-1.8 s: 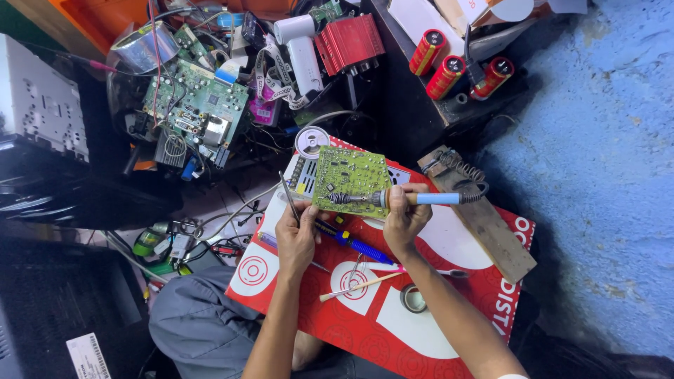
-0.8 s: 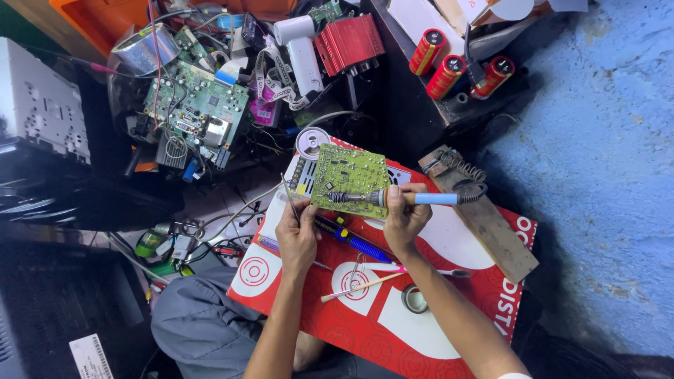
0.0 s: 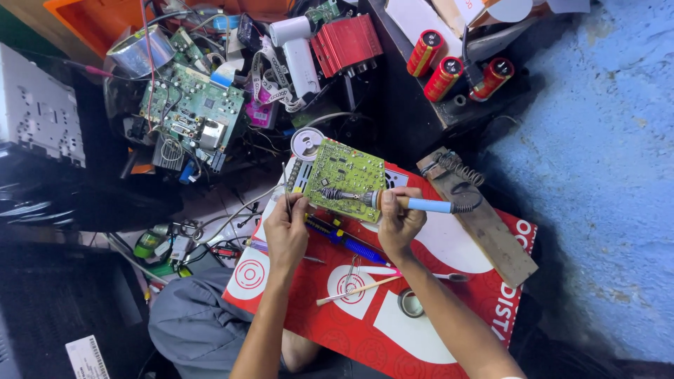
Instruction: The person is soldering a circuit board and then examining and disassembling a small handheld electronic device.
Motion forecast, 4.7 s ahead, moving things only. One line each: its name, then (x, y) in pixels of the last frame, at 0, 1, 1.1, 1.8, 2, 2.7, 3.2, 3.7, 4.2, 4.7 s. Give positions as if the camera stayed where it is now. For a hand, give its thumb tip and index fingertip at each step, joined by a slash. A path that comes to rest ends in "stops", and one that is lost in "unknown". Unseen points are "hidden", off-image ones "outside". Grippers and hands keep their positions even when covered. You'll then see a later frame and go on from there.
metal tweezers: (288, 196) (300, 196) (303, 195) (308, 197) (277, 182) (265, 175) (266, 172) (275, 176) (261, 184) (253, 188)
left hand: (301, 198)/(306, 200) (301, 196)/(301, 186) (302, 199)/(301, 186) (302, 203)/(300, 186) (279, 183)/(283, 172) (271, 169)/(279, 163) (273, 170)/(279, 165) (280, 174)/(287, 173) (264, 184)/(278, 167) (253, 183)/(268, 164)

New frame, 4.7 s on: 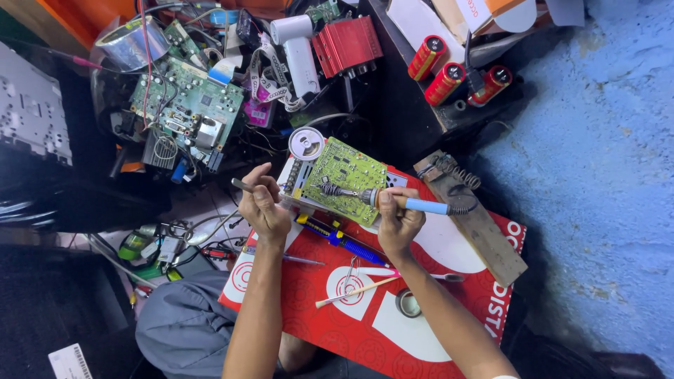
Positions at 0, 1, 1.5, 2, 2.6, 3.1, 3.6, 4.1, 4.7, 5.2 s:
left hand: (256, 186)/(270, 166) (255, 174)/(268, 172) (270, 177)/(282, 180) (272, 179)/(283, 184) (267, 175)/(280, 183) (264, 181)/(278, 184) (274, 186)/(282, 188) (274, 189)/(280, 187) stops

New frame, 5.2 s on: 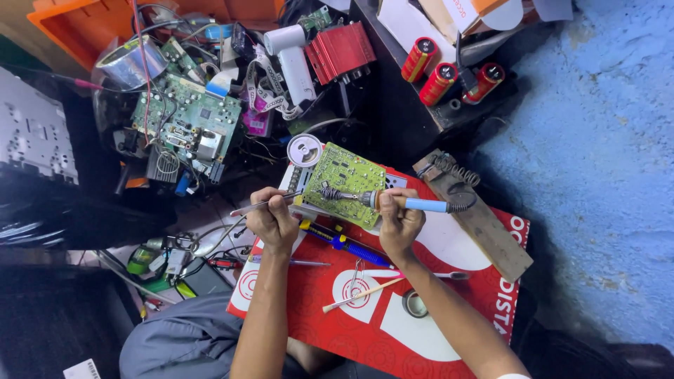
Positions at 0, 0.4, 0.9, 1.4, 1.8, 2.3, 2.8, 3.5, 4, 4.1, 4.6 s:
soldering iron with blue handle: (391, 201) (391, 201) (397, 200) (397, 200) (396, 203) (394, 201) (398, 198) (396, 185) stops
left hand: (275, 200)/(283, 194) (277, 198)/(284, 194) (274, 197)/(280, 193) (278, 203)/(286, 197) (277, 200)/(288, 197) (284, 197)/(291, 196) stops
right hand: (383, 190)/(380, 197) (384, 192)/(381, 197) (406, 198)/(394, 193) (408, 196)/(395, 192) (410, 197)/(397, 204) (408, 195)/(396, 197) (405, 197)/(399, 190) (393, 195)/(400, 181) stops

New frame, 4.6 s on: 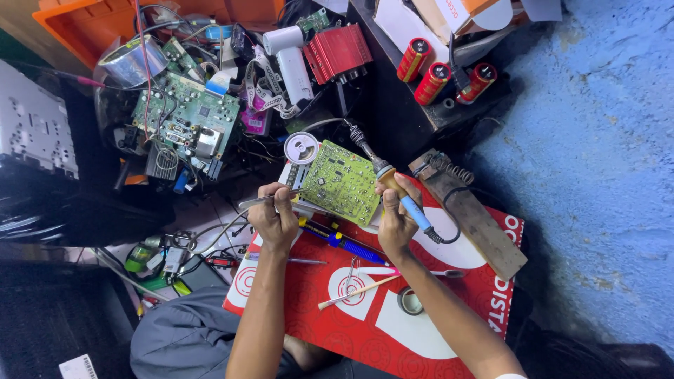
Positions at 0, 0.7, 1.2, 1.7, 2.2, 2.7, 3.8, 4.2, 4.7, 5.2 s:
soldering iron with blue handle: (394, 182) (512, 197) (555, 238) (539, 213) (530, 207) (531, 210) (458, 231) (447, 231) (450, 235) (447, 238)
right hand: (389, 189)/(396, 174) (528, 198)/(523, 187) (582, 243)/(561, 242) (561, 207)/(546, 207) (546, 205)/(536, 201) (559, 210)/(542, 200) (444, 238)/(450, 224) (408, 269)/(455, 224) (443, 288)/(464, 256) (428, 257)/(449, 268)

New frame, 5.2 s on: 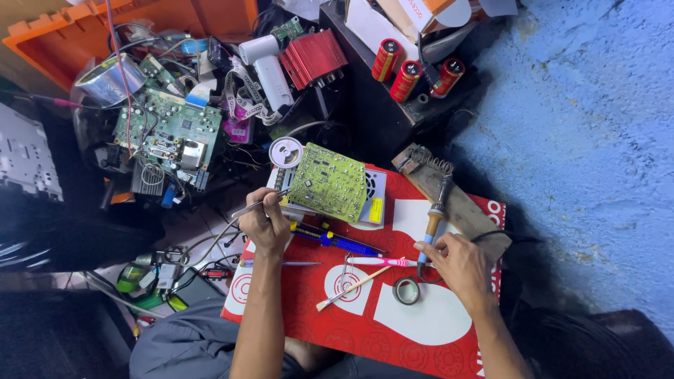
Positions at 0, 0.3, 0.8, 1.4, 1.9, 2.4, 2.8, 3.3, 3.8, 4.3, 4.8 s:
metal tweezers: (260, 204) (260, 203) (260, 203) (253, 204) (259, 207) (283, 202) (269, 200) (268, 204) (327, 259) hidden hidden
left hand: (269, 196)/(277, 194) (268, 196)/(276, 194) (269, 195)/(276, 192) (259, 196)/(269, 195) (255, 199)/(272, 204) (288, 196)/(291, 203) (262, 194)/(282, 204) (263, 194)/(285, 204) (326, 245)/(327, 232) (339, 252)/(332, 236) (318, 233)/(309, 220)
right hand: (417, 243)/(438, 252) (421, 236)/(439, 258) (425, 234)/(444, 258) (407, 231)/(418, 230) (331, 183)/(342, 144) (337, 183)/(340, 148) (355, 176)/(341, 154) (362, 172)/(343, 154) (357, 172)/(348, 152) (342, 201)/(345, 150) (339, 221)/(338, 145)

